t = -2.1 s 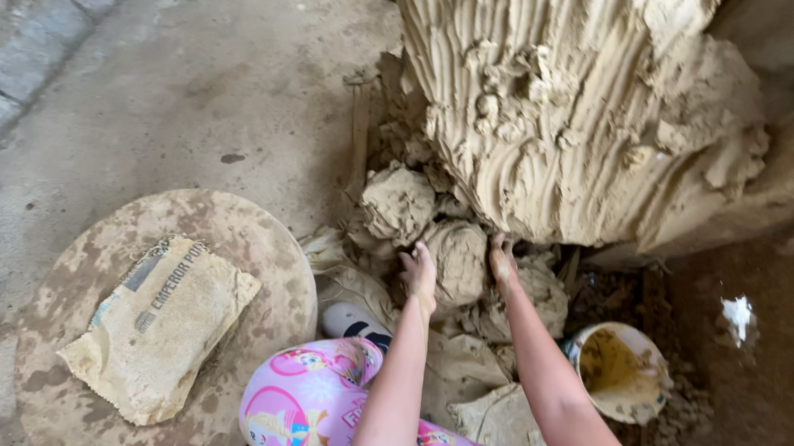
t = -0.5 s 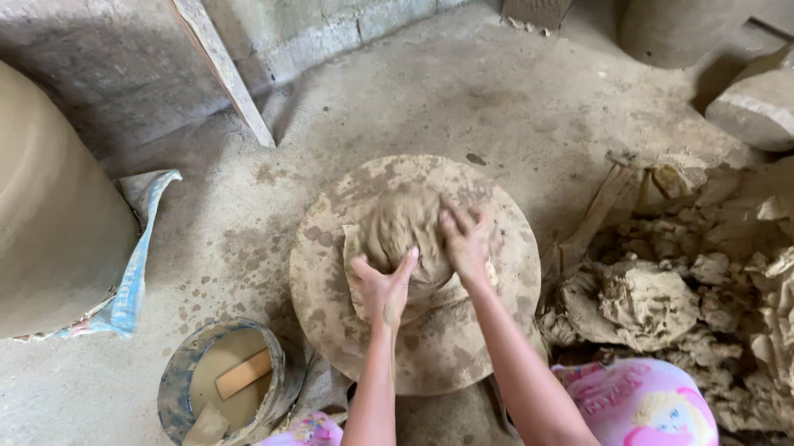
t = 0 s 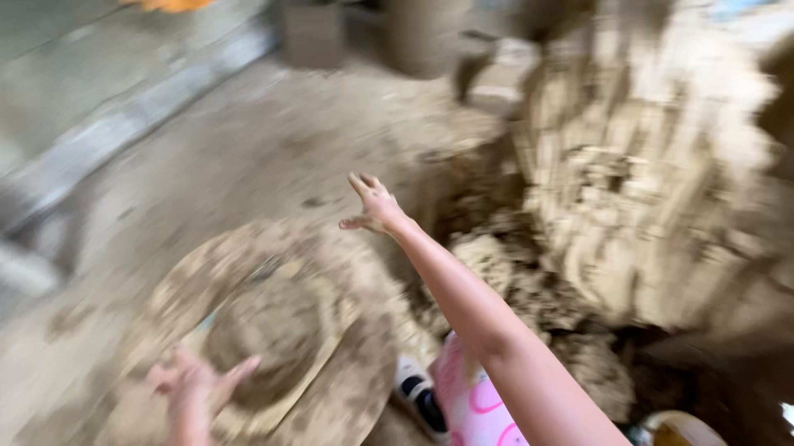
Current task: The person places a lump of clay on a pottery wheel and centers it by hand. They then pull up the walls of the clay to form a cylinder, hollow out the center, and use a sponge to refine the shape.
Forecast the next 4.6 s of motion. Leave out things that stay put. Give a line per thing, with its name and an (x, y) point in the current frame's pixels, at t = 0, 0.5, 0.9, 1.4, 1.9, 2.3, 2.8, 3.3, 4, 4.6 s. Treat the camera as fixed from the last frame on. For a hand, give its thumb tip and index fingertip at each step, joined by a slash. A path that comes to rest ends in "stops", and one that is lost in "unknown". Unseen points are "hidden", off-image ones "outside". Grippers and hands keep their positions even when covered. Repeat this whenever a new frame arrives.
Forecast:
large round lump of clay: (267, 337) (260, 319) (269, 329) (255, 333) (255, 333) (250, 328) (254, 322) (279, 317) (259, 322) (279, 323)
round pottery wheel: (254, 353) (254, 353) (254, 353) (254, 353) (292, 359) (288, 360) (271, 343) (268, 318) (249, 326) (292, 336)
clay-stained square of printed sack: (273, 353) (273, 353) (273, 353) (273, 353) (296, 342) (294, 349) (263, 337) (283, 309) (259, 319) (296, 330)
small handful of clay: hidden hidden hidden hidden hidden hidden hidden hidden (518, 112) (351, 207)
left hand: (256, 363)/(174, 341) (285, 351)/(213, 312) (297, 345)/(211, 324) (169, 311)/(125, 314) (142, 223)/(77, 215) (263, 210)/(224, 176) (253, 216)/(230, 191) (242, 271)/(229, 236) (217, 323)/(205, 304) (191, 302)/(151, 294)
right hand: (346, 228)/(357, 173) (546, 157)/(547, 99) (547, 135)/(550, 137) (284, 243)/(261, 200) (358, 239)/(368, 236) (375, 267)/(377, 277) (440, 302)/(438, 291) (480, 187)/(494, 141) (514, 132)/(531, 113) (363, 234)/(346, 190)

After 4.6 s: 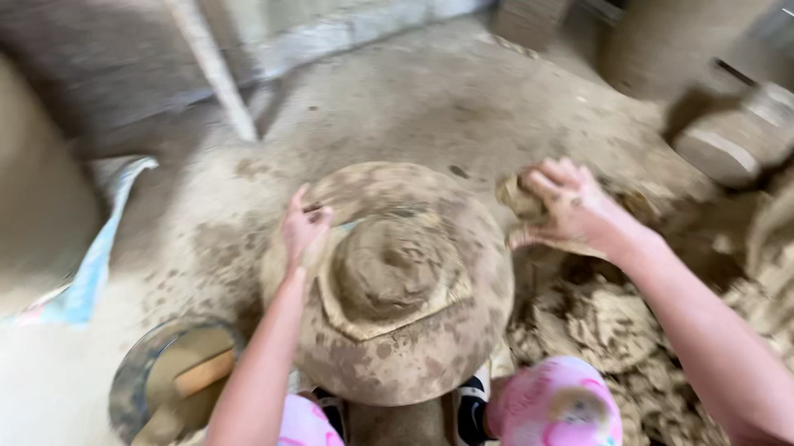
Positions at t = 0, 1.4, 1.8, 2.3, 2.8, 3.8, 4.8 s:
small handful of clay: (521, 195) hidden hidden (439, 217) (434, 206) (438, 213) (427, 207)
left hand: (327, 209)/(302, 186) (376, 126)/(346, 88) (362, 186)/(324, 148) (364, 218)/(353, 201) (358, 217)/(352, 200) (367, 217)/(358, 202) (365, 216)/(356, 199)
right hand: (519, 227)/(525, 176) (401, 266)/(386, 260) (378, 263)/(378, 259) (418, 221)/(420, 226) (441, 221)/(429, 200) (425, 210)/(426, 215) (425, 206)/(417, 202)

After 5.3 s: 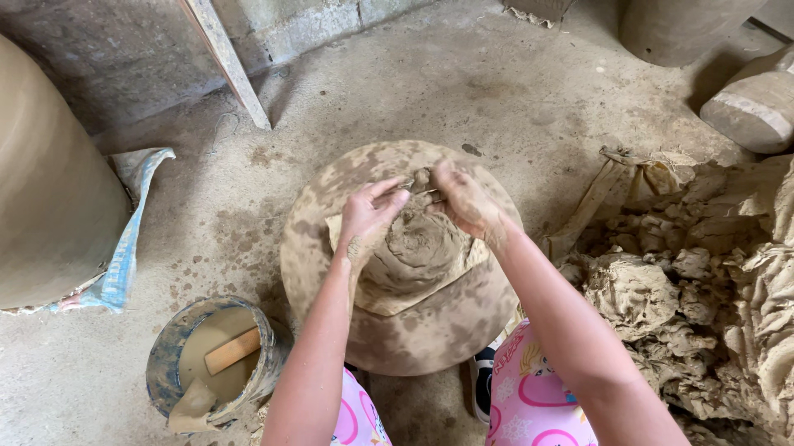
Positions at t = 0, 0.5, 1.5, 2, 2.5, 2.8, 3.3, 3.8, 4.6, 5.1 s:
large round lump of clay: (414, 245) (408, 244) (398, 237) (400, 234) (405, 234) (408, 236) (397, 245) (398, 253) (393, 239) (394, 233)
clay-stained square of printed sack: (407, 254) (408, 254) (396, 245) (401, 244) (408, 244) (412, 243) (401, 251) (400, 258) (394, 243) (400, 239)
small handful of clay: (424, 183) (435, 169) (430, 185) (475, 178) (481, 178) (425, 181) (419, 238) hidden hidden hidden
left hand: (404, 196)/(399, 180) (398, 190)/(393, 177) (379, 179)/(372, 169) (353, 183)/(353, 175) (350, 179)/(332, 162) (349, 175)/(335, 159) (336, 175)/(322, 160) (325, 177)/(302, 160) (330, 166)/(307, 152) (322, 158)/(298, 139)
right hand: (434, 172)/(432, 178) (427, 184)/(426, 171) (421, 194)/(417, 195) (411, 215)/(428, 177) (463, 199)/(465, 166) (413, 191)/(410, 176) (414, 245)/(406, 240) (396, 231)/(400, 212) (759, 214)/(761, 214) (389, 250)/(385, 204)

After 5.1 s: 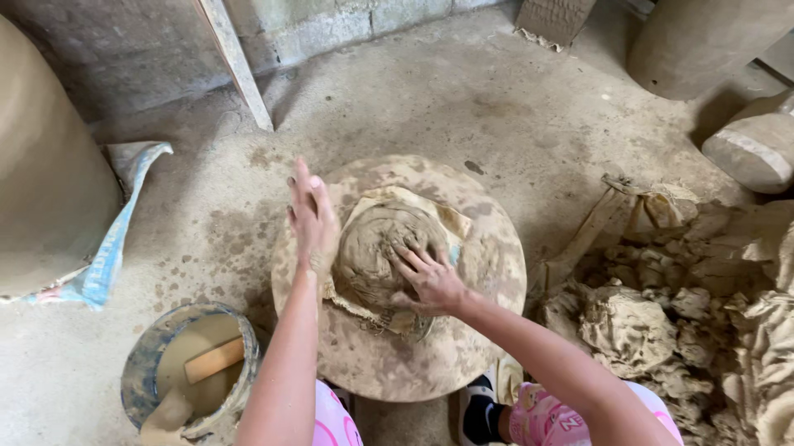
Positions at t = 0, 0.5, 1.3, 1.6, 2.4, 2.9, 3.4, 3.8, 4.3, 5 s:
large round lump of clay: (390, 256) (390, 261) (402, 271) (400, 261) (403, 268) (396, 265) (403, 260) (403, 266) (408, 265) (395, 262)
round pottery wheel: (399, 278) (393, 294) (396, 289) (401, 281) (410, 278) (407, 279) (416, 278) (408, 284) (412, 279) (400, 271)
clay-stained square of printed sack: (396, 263) (389, 274) (400, 277) (402, 270) (406, 272) (397, 269) (408, 262) (404, 271) (411, 271) (399, 265)
left hand: (322, 178)/(299, 156) (403, 198)/(388, 170) (446, 194)/(455, 155) (449, 228)/(440, 187) (448, 183)/(430, 147) (436, 204)/(417, 169) (447, 200)/(431, 163) (464, 191)/(449, 150) (453, 188)/(436, 157) (438, 233)/(427, 204)
right hand: (384, 275)/(383, 227) (494, 221)/(506, 216) (530, 326)/(527, 317) (561, 304)/(553, 293) (567, 298)/(563, 285) (570, 299)/(569, 286) (580, 294)/(580, 280) (576, 292)/(577, 276) (585, 301)/(588, 284) (583, 301)/(586, 285)

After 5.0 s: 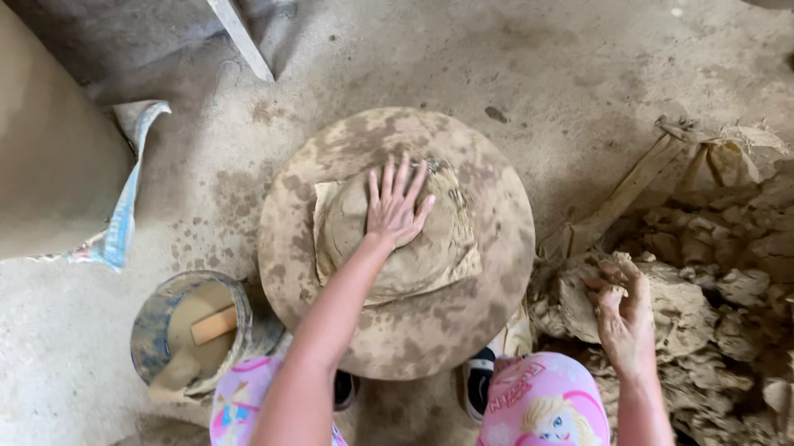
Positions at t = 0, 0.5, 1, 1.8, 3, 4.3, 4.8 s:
round pottery wheel: (397, 243) (393, 250) (397, 255) (401, 254) (399, 254) (396, 256) (401, 261)
left hand: (437, 200)/(425, 164) (428, 205)/(420, 171) (426, 197)/(407, 164) (429, 195)/(411, 159) (394, 209)/(333, 199) (402, 171)/(356, 156) (406, 197)/(367, 157)
right hand: (611, 287)/(622, 263) (614, 290)/(623, 265) (536, 200)/(541, 202) (569, 311)/(559, 305) (547, 250)/(558, 235) (538, 193)/(556, 177) (518, 221)/(539, 219)

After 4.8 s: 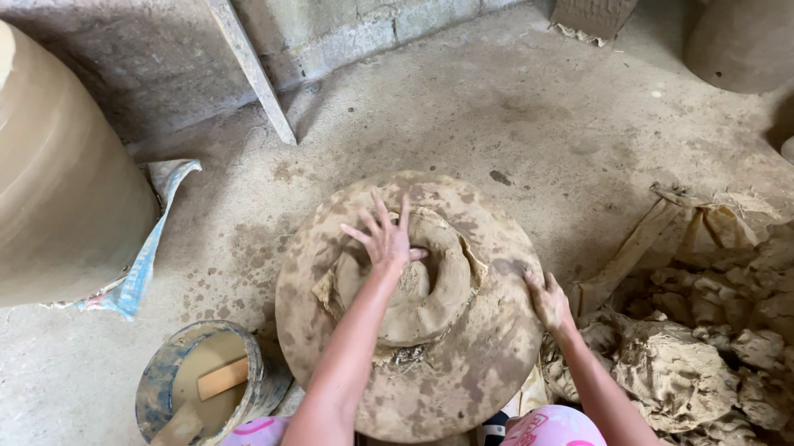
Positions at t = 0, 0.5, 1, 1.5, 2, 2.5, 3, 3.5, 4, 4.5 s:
left hand: (418, 243)/(383, 204) (421, 253)/(389, 213) (409, 241)/(383, 211) (419, 244)/(395, 204) (422, 250)/(393, 205) (428, 257)/(399, 210) (423, 256)/(395, 214) (428, 256)/(387, 214) (419, 248)/(396, 211) (411, 241)/(401, 192)
right hand: (528, 270)/(548, 269) (556, 287)/(575, 267) (527, 267)/(537, 270) (553, 311)/(556, 302) (519, 266)/(540, 264) (552, 335)/(549, 323) (526, 264)/(541, 261) (528, 303)/(546, 298) (521, 280)/(544, 280) (532, 282)/(544, 263)

